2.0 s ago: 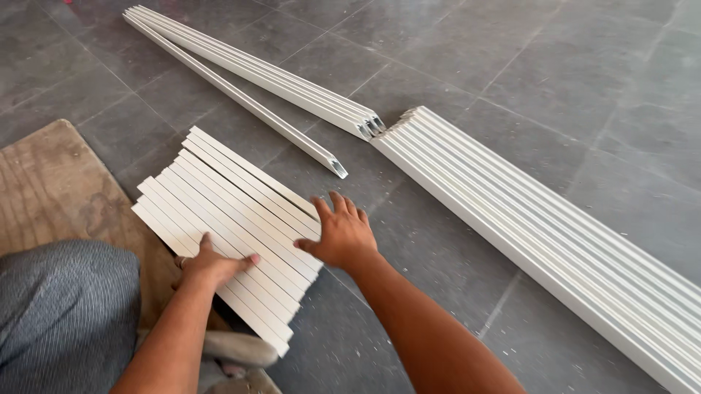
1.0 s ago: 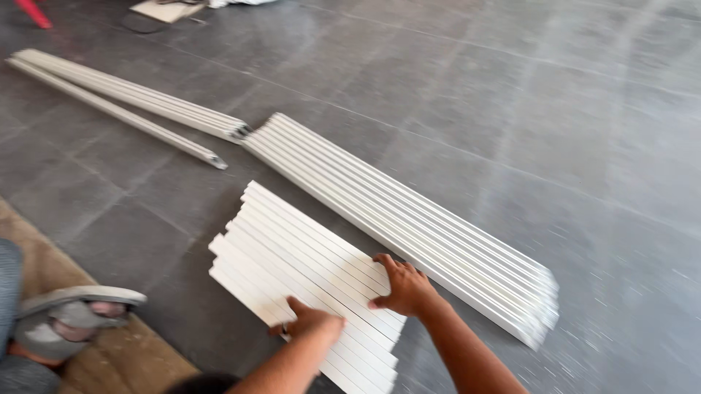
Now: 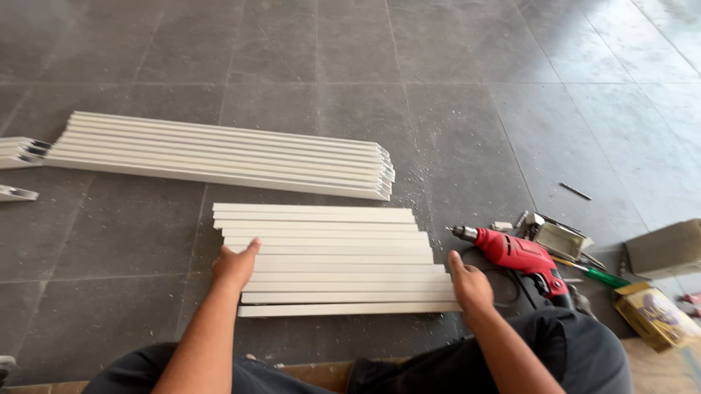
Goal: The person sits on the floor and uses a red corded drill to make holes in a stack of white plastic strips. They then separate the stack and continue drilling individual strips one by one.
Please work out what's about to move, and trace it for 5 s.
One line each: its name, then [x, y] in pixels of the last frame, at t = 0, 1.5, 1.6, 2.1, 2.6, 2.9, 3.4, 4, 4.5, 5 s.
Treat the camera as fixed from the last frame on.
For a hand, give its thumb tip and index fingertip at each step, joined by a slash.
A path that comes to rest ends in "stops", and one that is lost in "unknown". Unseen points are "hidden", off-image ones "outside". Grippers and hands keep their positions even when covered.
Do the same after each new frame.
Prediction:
stack of short white strips: [334, 259] [300, 268] [288, 267] [267, 266] [258, 265] [253, 257] [258, 251] stops
red corded drill: [517, 256] [517, 256] [517, 256] [517, 256] [517, 256] [517, 256] [517, 239] [604, 196] [503, 203] [473, 216]
short white plastic strip: [350, 310] [306, 317] [299, 323] [269, 329] [256, 314] [250, 304] [252, 299] [253, 299] [253, 301] [264, 307]
left hand: [263, 234]/[227, 243] [329, 223]/[314, 209] [317, 225]/[302, 211] [330, 300]/[319, 236] [294, 308]/[316, 252] [292, 297]/[314, 244] [319, 295]/[314, 266] [310, 290]/[314, 280] [303, 297]/[308, 286] [316, 305]/[318, 287]
right hand: [452, 255]/[454, 275] [413, 250]/[416, 238] [400, 251]/[406, 237] [390, 216]/[395, 207] [384, 203]/[394, 194] [549, 230]/[571, 244] [533, 220]/[528, 245] [631, 239]/[591, 196] [499, 229]/[500, 203] [469, 239]/[475, 215]

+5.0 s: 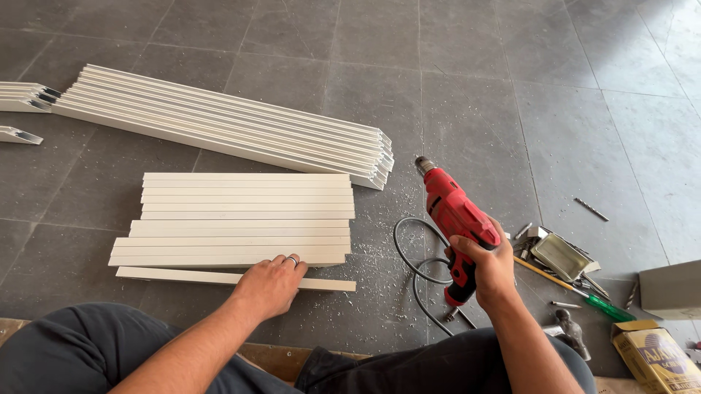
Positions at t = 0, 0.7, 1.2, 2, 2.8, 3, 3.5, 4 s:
red corded drill: [460, 217] [449, 276] [436, 273] [405, 248] [406, 257] [405, 256] [407, 256] [413, 258]
short white plastic strip: [234, 279] [260, 298] stops
left hand: [288, 286]/[293, 269] [360, 290]/[357, 275] [361, 289]/[358, 278] [363, 288]/[357, 278] [356, 279]/[357, 276] stops
right hand: [454, 241]/[468, 217] [468, 312]/[456, 252] [454, 307]/[449, 252] [397, 246]/[412, 244] [436, 287]/[420, 244] [435, 284]/[419, 243] [436, 288]/[421, 243] [441, 290]/[425, 244]

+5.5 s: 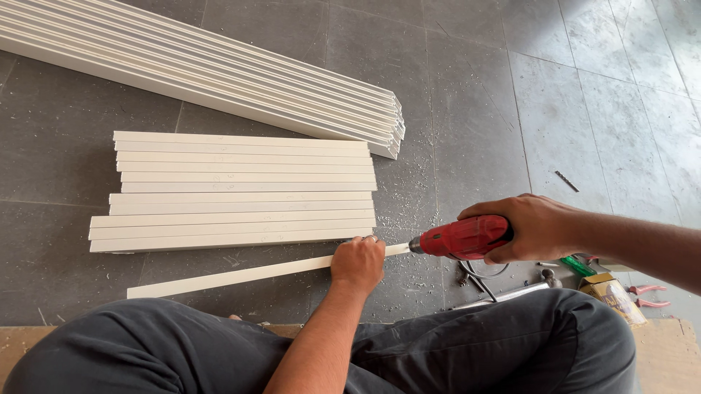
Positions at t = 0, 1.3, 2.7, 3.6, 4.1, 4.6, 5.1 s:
red corded drill: [466, 238] [461, 239] [496, 205] [499, 200] [496, 200] [484, 251] [482, 250]
left hand: [375, 257]/[375, 254] [376, 255]/[376, 253] [308, 275]/[307, 260] [270, 251]/[232, 283] [356, 269]/[357, 247] [357, 258]/[356, 252] [353, 257]/[359, 251]
right hand: [486, 267]/[458, 220] [482, 269]/[453, 225] [505, 207]/[492, 201] [511, 200]/[497, 195] [503, 211]/[496, 197] [495, 277]/[479, 225] [495, 274]/[482, 227]

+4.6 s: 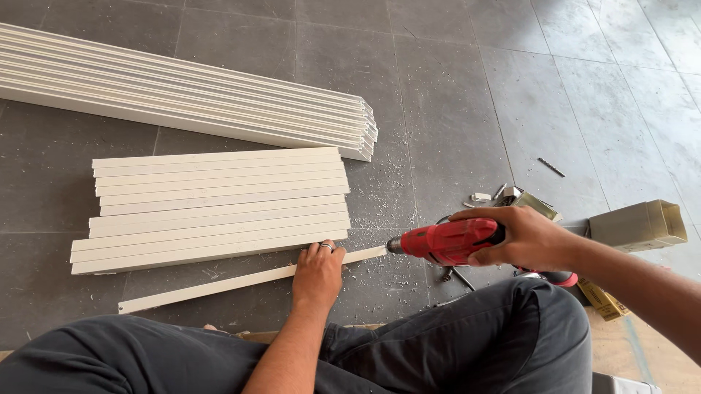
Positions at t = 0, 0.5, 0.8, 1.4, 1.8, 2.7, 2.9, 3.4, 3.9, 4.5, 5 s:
red corded drill: [455, 241] [453, 241] [454, 238] [414, 219] [410, 221] [436, 225] [437, 228] [438, 230] [436, 232] stops
right hand: [465, 265]/[449, 217] [466, 263]/[453, 218] [462, 254]/[447, 218] [410, 234]/[410, 212] [414, 240]/[404, 210] [453, 245]/[428, 211] [454, 250]/[429, 211] [453, 253]/[432, 214] [453, 258]/[431, 218] [452, 256]/[426, 213] [452, 258]/[426, 216]

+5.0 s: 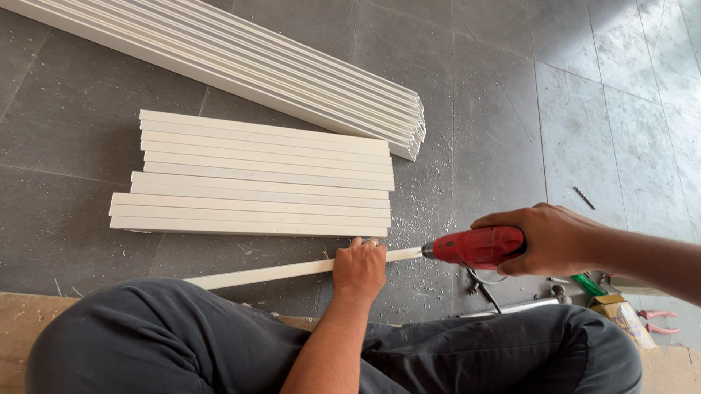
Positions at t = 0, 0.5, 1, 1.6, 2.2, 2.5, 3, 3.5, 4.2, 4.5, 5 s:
red corded drill: [480, 247] [477, 251] [478, 253] [540, 212] [495, 214] [490, 206] [489, 206] [490, 208] [513, 239] [510, 252] [509, 248]
short white plastic strip: [287, 270] [285, 267] [286, 267] [283, 263] [282, 257] [255, 247] [242, 296] [221, 301] stops
short white plastic strip: [250, 228] [250, 228] [250, 228] [250, 228] [250, 228] [250, 228] [250, 228] [251, 224] [292, 251] stops
left hand: [378, 260]/[377, 258] [376, 260]/[376, 259] [375, 265]/[379, 259] [372, 266]/[373, 256] [328, 264]/[331, 252] [295, 254]/[293, 248] [258, 302]/[253, 290] [303, 229]/[303, 220] [369, 251]/[365, 234] [366, 245]/[366, 240] [368, 245]/[368, 240]
right hand: [500, 279]/[474, 230] [499, 279]/[465, 237] [504, 281]/[464, 236] [565, 247]/[542, 188] [498, 214]/[494, 209] [496, 210]/[488, 205] [496, 209]/[488, 204] [496, 211]/[490, 208] [523, 259]/[514, 216] [521, 272]/[508, 224] [521, 266]/[514, 227]

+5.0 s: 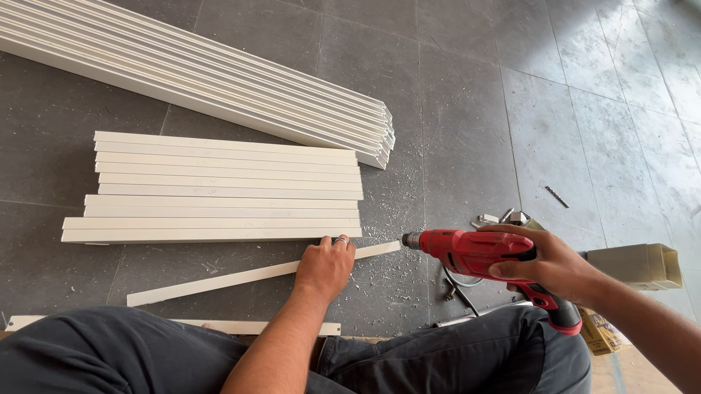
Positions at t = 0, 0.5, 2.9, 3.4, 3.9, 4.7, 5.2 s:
red corded drill: [478, 252] [480, 254] hidden hidden [442, 242] [456, 245] [455, 242]
short white plastic strip: [265, 273] [265, 272] hidden hidden [362, 250] [265, 265] [266, 266]

